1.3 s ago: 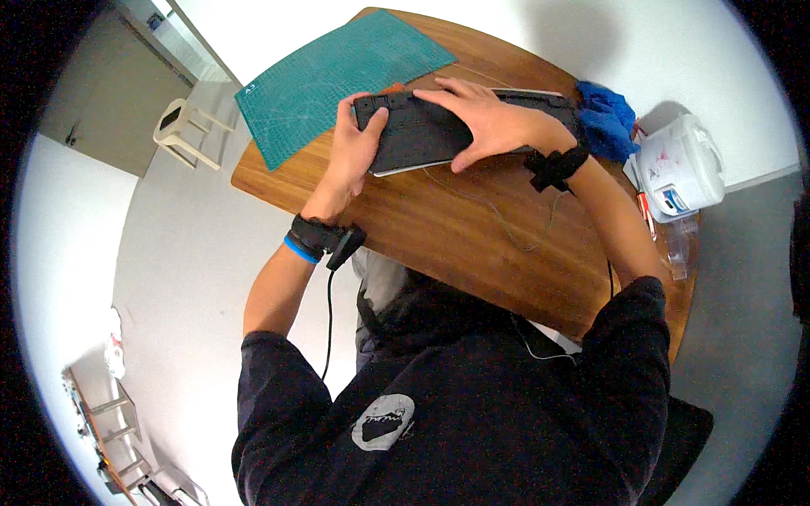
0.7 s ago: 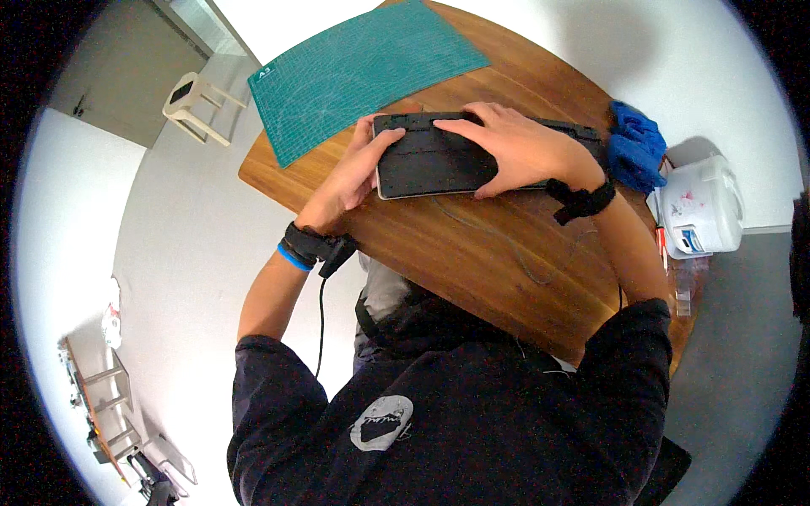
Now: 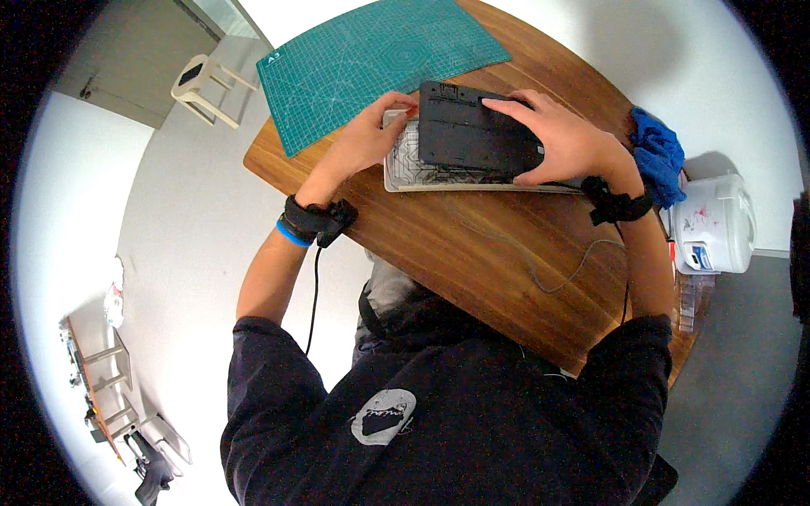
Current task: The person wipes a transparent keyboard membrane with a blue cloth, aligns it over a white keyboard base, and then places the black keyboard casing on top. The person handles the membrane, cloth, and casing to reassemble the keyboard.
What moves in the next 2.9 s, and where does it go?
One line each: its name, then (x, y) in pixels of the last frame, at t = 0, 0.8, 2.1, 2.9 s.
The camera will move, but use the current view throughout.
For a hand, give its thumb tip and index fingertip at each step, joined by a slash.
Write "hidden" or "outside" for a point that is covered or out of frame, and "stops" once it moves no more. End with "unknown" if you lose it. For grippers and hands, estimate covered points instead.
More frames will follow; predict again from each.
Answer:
black keyboard casing: (519, 134) (505, 151) (497, 140) (502, 156)
white keyboard base with membrane: (475, 177) (470, 189) (481, 176) (503, 203)
gray keyboard cable: (526, 262) (526, 262) (538, 187) (567, 125)
left hand: (406, 117)/(412, 104) (402, 105)/(411, 108) (412, 123)/(407, 114) (388, 119)/(405, 105)
right hand: (523, 178)/(489, 101) (496, 185)/(453, 120) (557, 189)/(554, 180) (605, 102)/(602, 102)

